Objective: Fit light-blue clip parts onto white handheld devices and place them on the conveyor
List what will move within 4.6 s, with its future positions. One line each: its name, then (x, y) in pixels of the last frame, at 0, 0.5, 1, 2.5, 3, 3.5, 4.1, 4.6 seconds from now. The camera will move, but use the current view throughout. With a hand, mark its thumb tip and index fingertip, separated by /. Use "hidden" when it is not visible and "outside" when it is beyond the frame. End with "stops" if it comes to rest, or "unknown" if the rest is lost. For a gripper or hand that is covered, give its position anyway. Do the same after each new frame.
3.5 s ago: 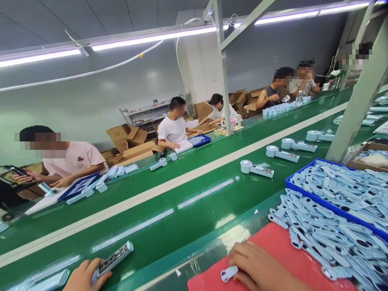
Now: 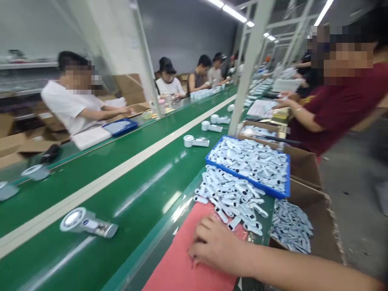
white handheld fan device: hidden hidden hidden outside outside outside outside (88, 243)
light-blue clip part: hidden (200, 256) (207, 274) outside outside outside hidden hidden
right hand: (190, 263)/(191, 250) (205, 244)/(200, 245) (223, 279)/(206, 272) outside outside outside (238, 289)/(222, 271) (254, 212)/(248, 199)

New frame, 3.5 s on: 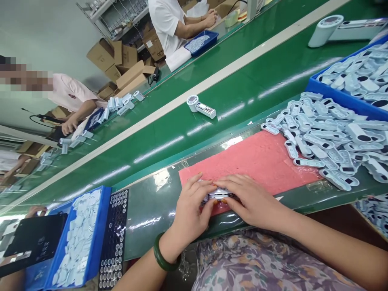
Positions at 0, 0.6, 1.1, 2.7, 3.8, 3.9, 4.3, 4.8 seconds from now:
white handheld fan device: (215, 195) (209, 168) (175, 119) (202, 107) stops
handful of light-blue clip parts: hidden hidden hidden hidden outside outside outside (307, 115)
left hand: (214, 199)/(220, 189) (193, 168)/(199, 161) (188, 127)/(192, 120) (301, 158)/(314, 142) (297, 154)/(312, 141) (294, 154)/(309, 140) (285, 146)/(296, 132) (278, 139)/(281, 125)
right hand: (225, 196)/(212, 187) (268, 185)/(260, 170) (346, 155)/(350, 139) (318, 187)/(325, 178) outside outside (384, 127)/(375, 119) (314, 123)/(294, 108)

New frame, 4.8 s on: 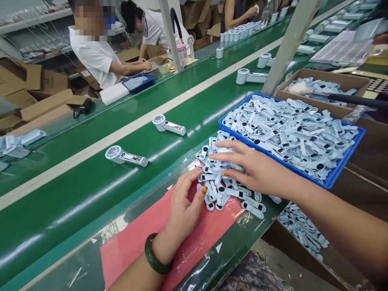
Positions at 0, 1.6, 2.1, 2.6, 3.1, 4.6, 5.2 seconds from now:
handful of light-blue clip parts: hidden hidden hidden (338, 218) (298, 160) hidden hidden
left hand: (205, 188)/(204, 173) (203, 171)/(196, 162) (207, 172)/(199, 162) (203, 176)/(199, 168) (198, 180)/(200, 172) (186, 178)/(188, 169) (182, 178)/(185, 169)
right hand: (226, 170)/(209, 158) (265, 204)/(267, 199) (261, 201)/(262, 198) (323, 206)/(319, 196) (288, 157)/(274, 137) (241, 144)/(217, 136) (206, 151)/(202, 151)

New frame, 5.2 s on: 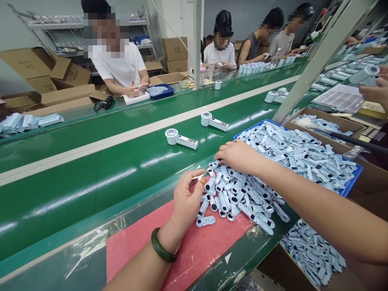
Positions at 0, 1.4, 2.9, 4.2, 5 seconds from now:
light-blue clip part with black dot: hidden (218, 193) (218, 197) (212, 187) hidden
left hand: (202, 180)/(205, 173) (221, 196)/(222, 195) (219, 195)/(219, 188) (213, 188)/(210, 181) (214, 182)/(210, 168)
right hand: (221, 161)/(217, 161) (223, 199)/(223, 199) (227, 190)/(222, 191) (232, 196)/(220, 180) (332, 217)/(327, 216)

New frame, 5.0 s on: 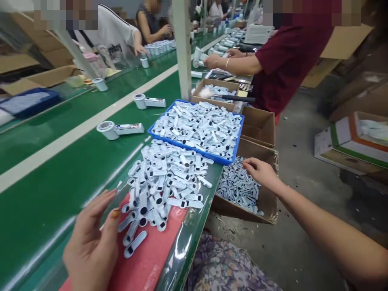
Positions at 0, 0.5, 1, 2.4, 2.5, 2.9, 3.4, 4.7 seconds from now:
light-blue clip part with black dot: hidden hidden hidden (123, 235) (125, 236) (131, 237) stops
right hand: (243, 165)/(241, 165) (236, 170)/(238, 168) (232, 167)/(236, 168) (146, 228)/(140, 234) (146, 228)/(140, 233) (150, 229)/(147, 233) stops

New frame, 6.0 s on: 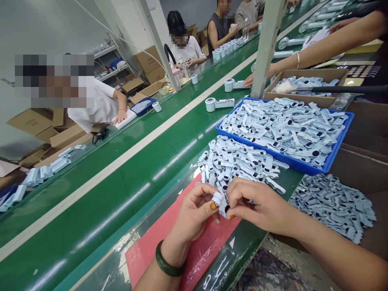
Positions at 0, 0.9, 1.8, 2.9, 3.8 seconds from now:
light-blue clip part with black dot: (221, 203) (219, 204) (203, 194) hidden hidden
left hand: (220, 204)/(219, 199) (219, 203)/(218, 199) (202, 187)/(203, 185) (245, 233)/(249, 234) (247, 224)/(252, 225)
right hand: (228, 211)/(234, 212) (223, 215)/(227, 213) (229, 191)/(233, 194) (276, 218)/(276, 222) (257, 219)/(258, 223)

